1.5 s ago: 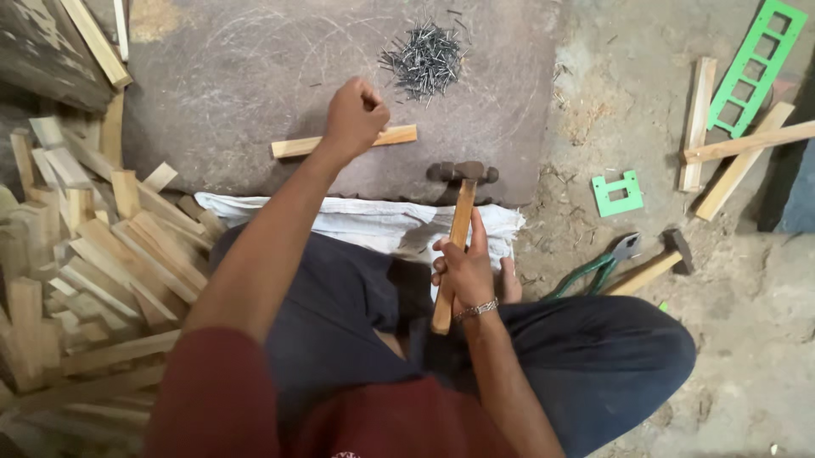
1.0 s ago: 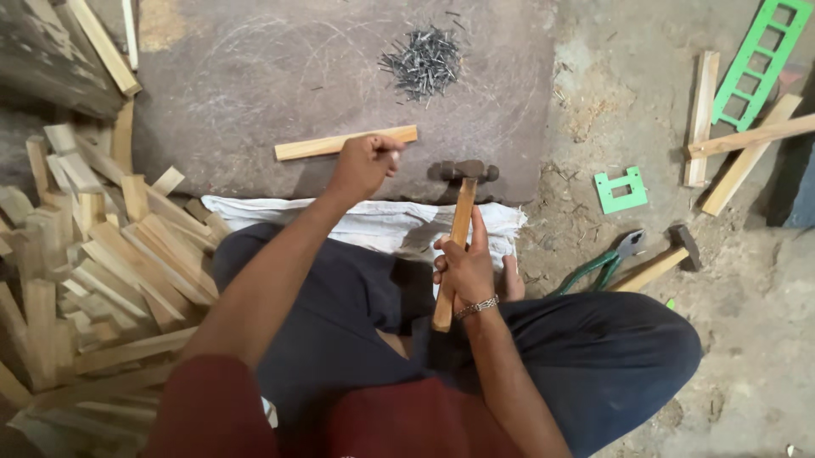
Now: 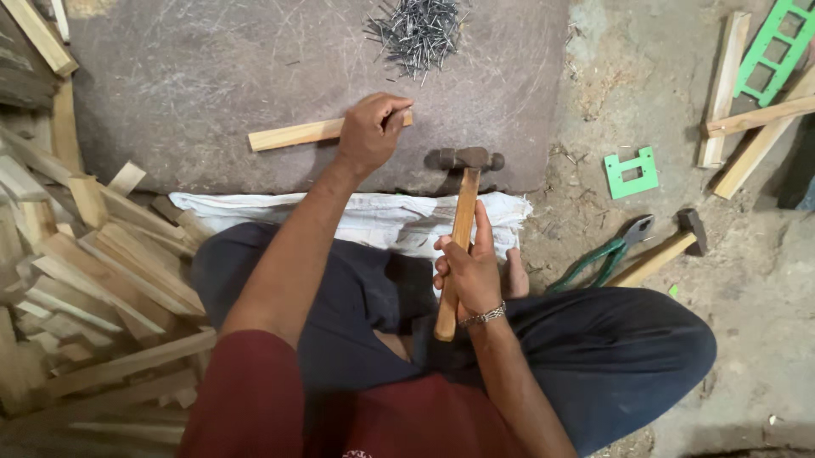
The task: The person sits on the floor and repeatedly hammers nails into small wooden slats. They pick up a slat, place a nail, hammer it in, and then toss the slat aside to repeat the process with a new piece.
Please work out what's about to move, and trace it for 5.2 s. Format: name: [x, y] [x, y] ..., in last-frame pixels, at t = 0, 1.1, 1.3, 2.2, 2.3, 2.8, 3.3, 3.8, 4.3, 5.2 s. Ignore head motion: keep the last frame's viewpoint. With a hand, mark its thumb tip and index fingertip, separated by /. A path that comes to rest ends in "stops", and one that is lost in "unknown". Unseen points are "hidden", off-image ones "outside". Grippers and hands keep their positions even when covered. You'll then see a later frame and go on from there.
ball-peen hammer with wooden handle: [463, 223] [460, 128] [434, 153] [481, 209] [472, 222] [472, 225] [474, 218] [474, 211] [456, 186] [469, 219]
pale wooden slat: [331, 130] [334, 126] [340, 127] [405, 56] [371, 87] [377, 117] [365, 118] [365, 118] [365, 118] [336, 121]
left hand: [402, 112]/[405, 102] [399, 115]/[378, 56] [395, 116]/[380, 58] [371, 27]/[344, 10] [344, 66]/[315, 59] [376, 139]/[372, 113] [411, 43]/[407, 45] [368, 41]/[364, 44] [385, 122]/[381, 109] [412, 112]/[410, 106]
right hand: [443, 240]/[479, 200] [441, 198]/[462, 157] [431, 193]/[442, 144] [462, 229]/[494, 197] [468, 228]/[486, 195] [452, 240]/[488, 205] [454, 233]/[488, 198] [453, 236]/[488, 196] [436, 210]/[470, 162] [451, 238]/[487, 198]

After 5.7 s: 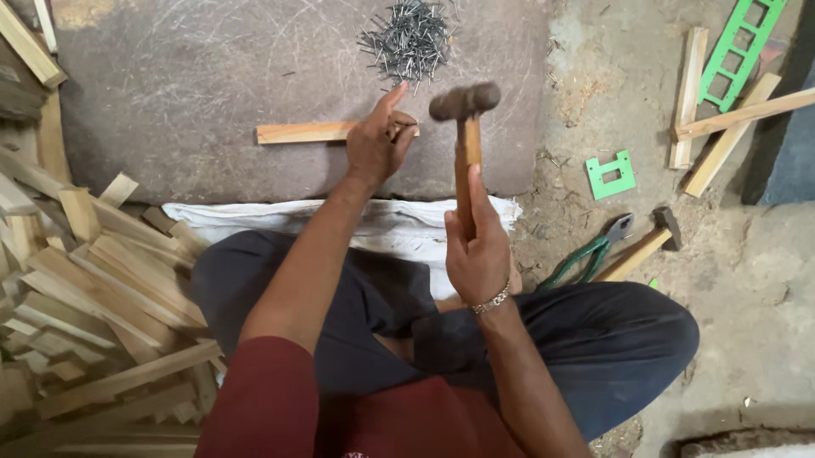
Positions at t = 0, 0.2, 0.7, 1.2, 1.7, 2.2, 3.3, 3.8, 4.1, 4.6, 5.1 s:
ball-peen hammer with wooden handle: [467, 155] [442, 165] [442, 171] [441, 256] [431, 262] [452, 241] [444, 234] [454, 232] [452, 225] [449, 220] [451, 205]
pale wooden slat: [337, 131] [338, 137] [341, 138] [317, 158] [492, 114] hidden hidden [694, 156] stops
wooden slat with dark grain line: hidden hidden hidden hidden hidden hidden [59, 257] [327, 146] [344, 137] stops
left hand: [414, 131]/[402, 87] [416, 134]/[398, 82] [392, 134]/[381, 81] [362, 163]/[358, 136] [509, 114]/[507, 94] [281, 168]/[255, 155] outside [378, 155]/[390, 127] [384, 147]/[400, 128] [368, 62]/[366, 65] [357, 131]/[355, 123]
right hand: [451, 219]/[478, 177] [438, 211]/[447, 162] [435, 213]/[445, 170] [427, 273]/[454, 234] [414, 283]/[436, 242] [465, 257]/[441, 241] [431, 250]/[458, 215] [437, 241]/[468, 209] [433, 238]/[466, 208] [430, 232]/[466, 204] [428, 224]/[463, 185]

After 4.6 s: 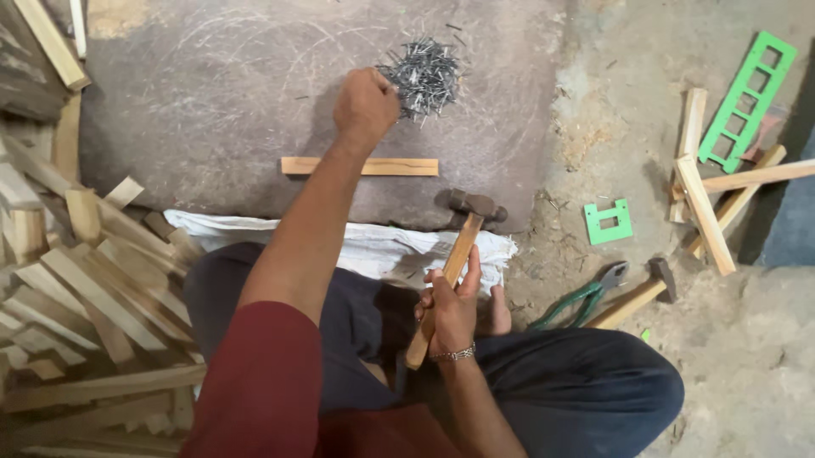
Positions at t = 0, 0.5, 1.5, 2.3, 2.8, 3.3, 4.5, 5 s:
ball-peen hammer with wooden handle: [456, 261] [460, 248] [457, 264] [446, 198] [450, 210] [469, 260] stops
wooden slat with dark grain line: [360, 167] [360, 167] [341, 164] [336, 169] [341, 169] [339, 165] [369, 116] [382, 151]
left hand: [391, 94]/[389, 97] [373, 163]/[371, 155] [413, 156]/[417, 148] [418, 165]/[404, 115] [404, 167]/[400, 117] [413, 160]/[419, 149] [401, 117]/[392, 108] [402, 179]/[402, 163]
right hand: [436, 273]/[474, 246] [435, 264]/[474, 231] [453, 269]/[462, 242] [430, 237]/[455, 197] [433, 239]/[459, 203] [451, 274]/[485, 242] [454, 265]/[487, 237] [455, 260]/[487, 232]

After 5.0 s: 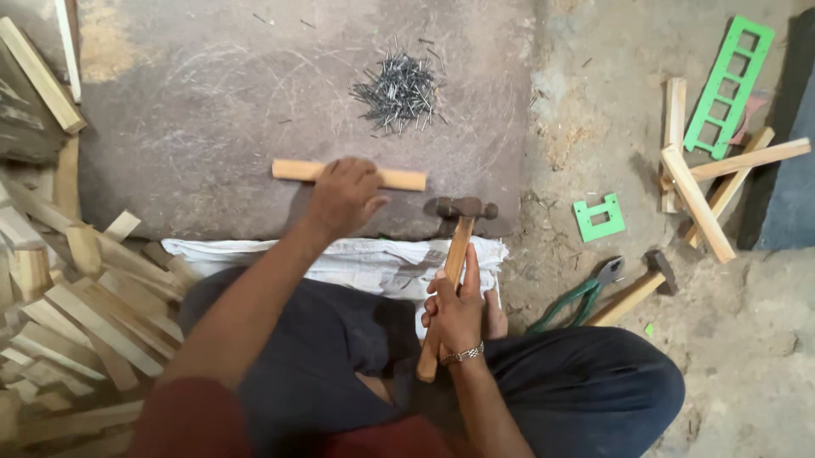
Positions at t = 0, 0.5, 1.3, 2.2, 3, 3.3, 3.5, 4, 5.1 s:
ball-peen hammer with wooden handle: [452, 270] [449, 253] [459, 235] [462, 231] [466, 236] [437, 239] [461, 237] [461, 238] [447, 278]
wooden slat with dark grain line: [349, 176] [346, 181] [346, 181] [346, 181] [346, 181] [346, 181] [346, 181] [346, 181] [332, 202]
left hand: [380, 200]/[378, 184] [393, 127]/[387, 119] [392, 155]/[390, 146] [380, 184]/[374, 176] [361, 164]/[362, 157] [350, 168]/[351, 162] [360, 168]/[360, 162] [367, 167]/[367, 155] [401, 179]/[401, 173]
right hand: [439, 275]/[470, 244] [458, 245]/[489, 220] [448, 235]/[478, 208] [447, 232]/[476, 205] [451, 250]/[478, 222] [428, 250]/[457, 226] [443, 251]/[471, 227] [443, 256]/[475, 225] [431, 287]/[467, 253]

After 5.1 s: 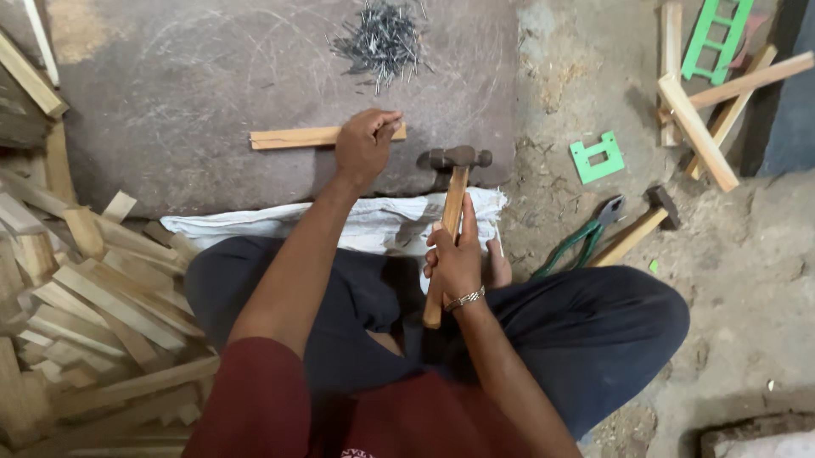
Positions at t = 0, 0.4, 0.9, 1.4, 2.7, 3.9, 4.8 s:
ball-peen hammer with wooden handle: [450, 219] [449, 220] [447, 220] [440, 153] [444, 243] [422, 233] [440, 226]
wooden slat with dark grain line: [327, 136] [328, 130] [324, 128] [304, 129] [366, 128] hidden [698, 79]
left hand: [397, 122]/[396, 116] [398, 123]/[398, 117] [398, 129]/[401, 120] [401, 133]/[380, 84] [349, 136]/[356, 117] [34, 205]/[9, 210] [350, 128]/[348, 111]
right hand: [434, 227]/[468, 194] [433, 228]/[468, 194] [431, 229]/[466, 197] [427, 205]/[448, 164] [433, 240]/[462, 211] [425, 237]/[435, 208] [428, 232]/[455, 200]

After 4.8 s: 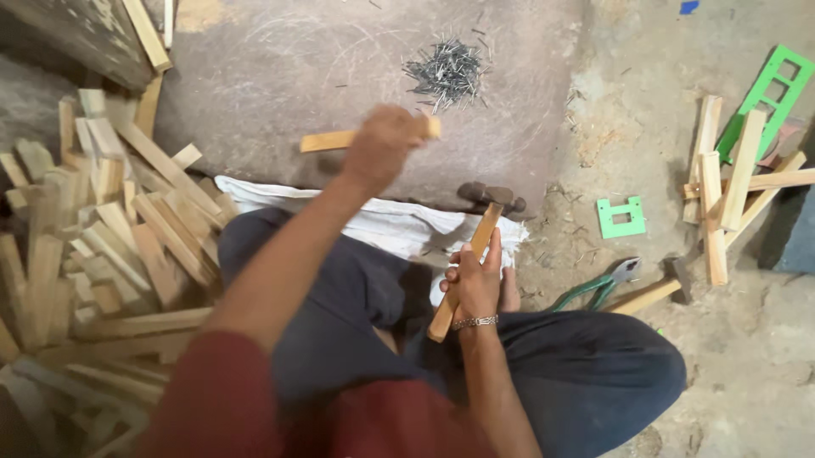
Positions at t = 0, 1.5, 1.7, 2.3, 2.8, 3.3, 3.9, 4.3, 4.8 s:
ball-peen hammer with wooden handle: [478, 248] [473, 235] [471, 208] [475, 256] [473, 254] [497, 163] [480, 170] [488, 250] [498, 257]
yellowish wooden slat: [371, 135] [392, 135] [392, 135] [396, 137] [397, 135] [393, 136] [393, 137] [394, 139] [407, 137]
left hand: [422, 143]/[424, 128] [404, 105]/[414, 93] [432, 139]/[436, 131] [460, 136]/[461, 133] [459, 138]/[462, 133] [461, 146]/[455, 96] [451, 143]/[448, 97] [455, 151]/[451, 134] [370, 101]/[347, 90]
right hand: [466, 250]/[496, 229] [458, 241]/[492, 213] [456, 221]/[488, 187] [466, 257]/[491, 236] [462, 258]/[491, 238] [474, 197]/[507, 164] [464, 201]/[488, 166] [474, 257]/[509, 228] [487, 263]/[520, 240]

